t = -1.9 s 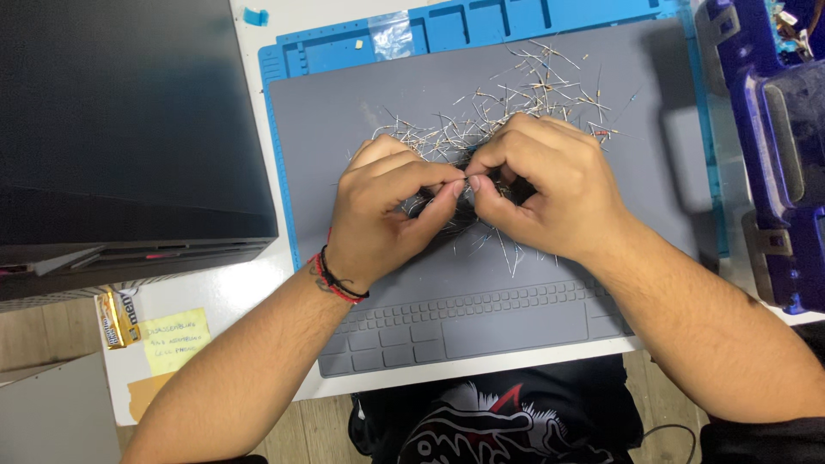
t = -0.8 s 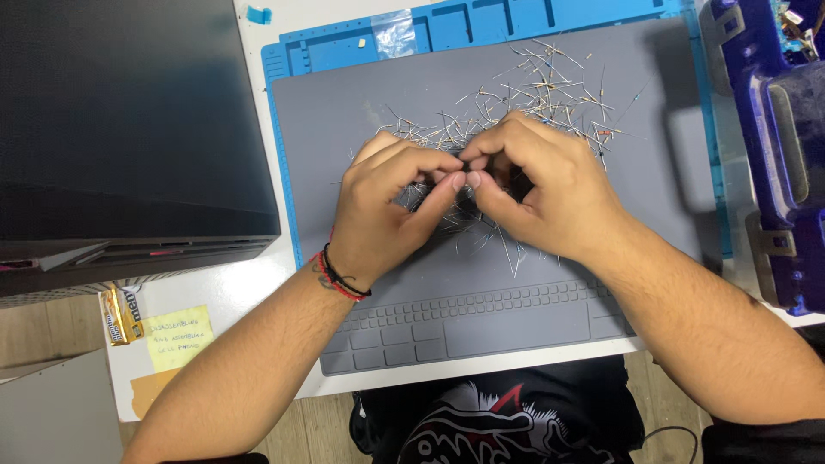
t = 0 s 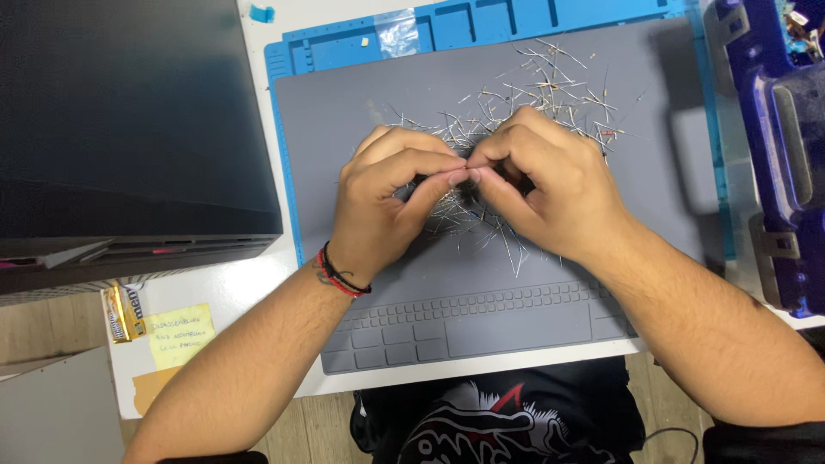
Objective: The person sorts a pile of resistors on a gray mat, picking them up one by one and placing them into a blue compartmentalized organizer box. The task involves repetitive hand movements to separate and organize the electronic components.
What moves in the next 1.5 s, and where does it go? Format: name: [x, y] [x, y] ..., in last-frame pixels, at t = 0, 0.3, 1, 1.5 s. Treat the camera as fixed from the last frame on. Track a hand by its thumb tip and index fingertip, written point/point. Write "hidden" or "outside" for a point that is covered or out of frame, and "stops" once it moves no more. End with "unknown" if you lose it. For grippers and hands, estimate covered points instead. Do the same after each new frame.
small resistor with thin wire leads: [467, 168] [466, 167] [460, 159] [462, 187]
left hand: [463, 175]/[461, 178] [462, 178]/[462, 177] [452, 170]/[450, 171] [460, 188]/[451, 193]
right hand: [476, 169]/[480, 171] [483, 166]/[479, 167] [476, 173]/[492, 152] [471, 181]/[479, 183]

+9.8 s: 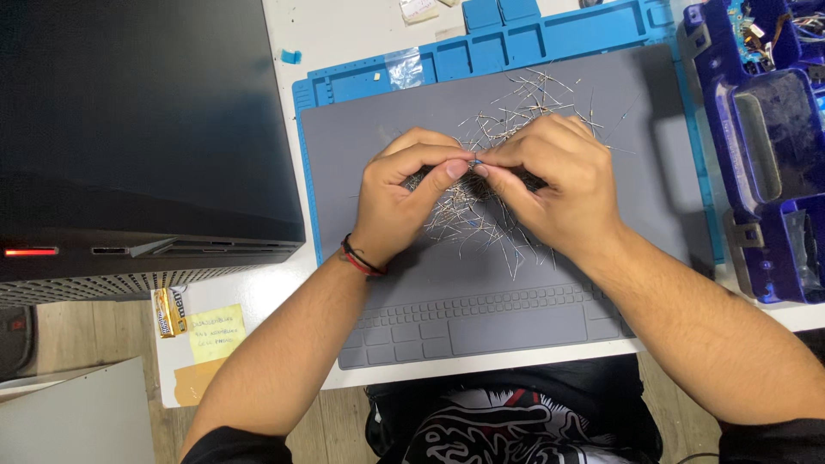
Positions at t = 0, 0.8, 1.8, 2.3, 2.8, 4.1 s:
left hand: [465, 168]/[474, 164] [457, 167]/[465, 163] [406, 142]/[410, 145] [417, 149]/[419, 150] [420, 149]/[424, 151] [425, 145]/[431, 145]
right hand: [481, 166]/[484, 171] [485, 165]/[494, 174] [566, 172]/[565, 185] outside outside/[806, 224] [484, 230]/[490, 229]

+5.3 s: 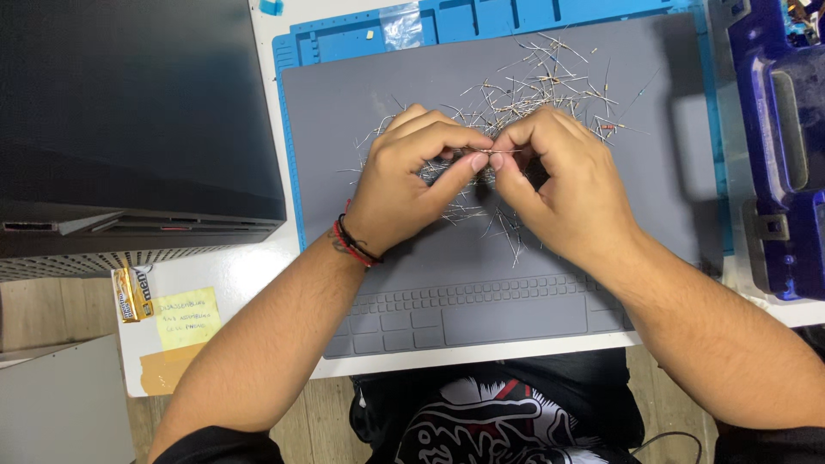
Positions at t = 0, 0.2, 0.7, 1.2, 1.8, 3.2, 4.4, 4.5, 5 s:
blue resistor with wire leads: [490, 151] [487, 146] [474, 141] [484, 141] [491, 146] [485, 148] [490, 147] [488, 148] [479, 141]
left hand: [484, 161]/[488, 155] [478, 156]/[482, 154] [460, 143]/[459, 152] [466, 151]/[461, 152] [475, 151]/[470, 144] [475, 151]/[483, 154] [481, 153]/[483, 159] [480, 155]/[483, 159] [466, 144]/[471, 145]
right hand: [502, 162]/[506, 163] [497, 163]/[502, 150] [499, 154]/[494, 148] [504, 147]/[504, 137] [517, 140]/[516, 146] [495, 153]/[497, 162] [490, 157]/[510, 128] [489, 157]/[510, 130] [480, 172]/[502, 130]

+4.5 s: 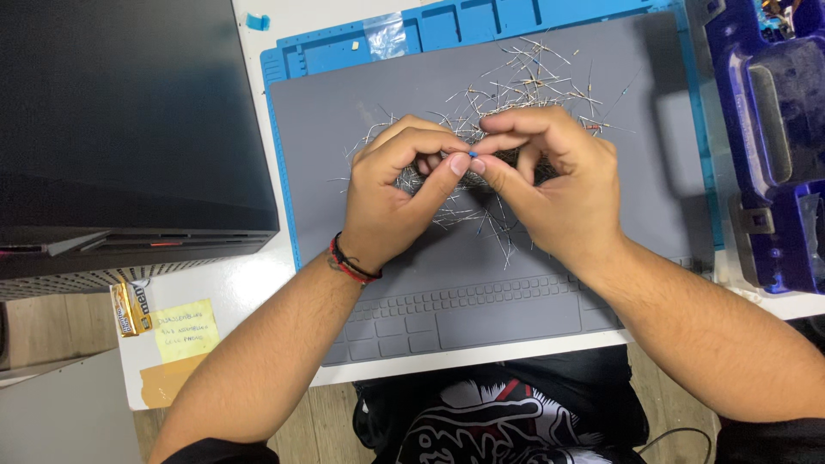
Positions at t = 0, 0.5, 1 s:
left hand: [464, 161]/[467, 165] [449, 151]/[454, 151] [465, 163]/[471, 170]
right hand: [474, 162]/[493, 135] [466, 177]/[484, 136] [472, 167]/[482, 163]

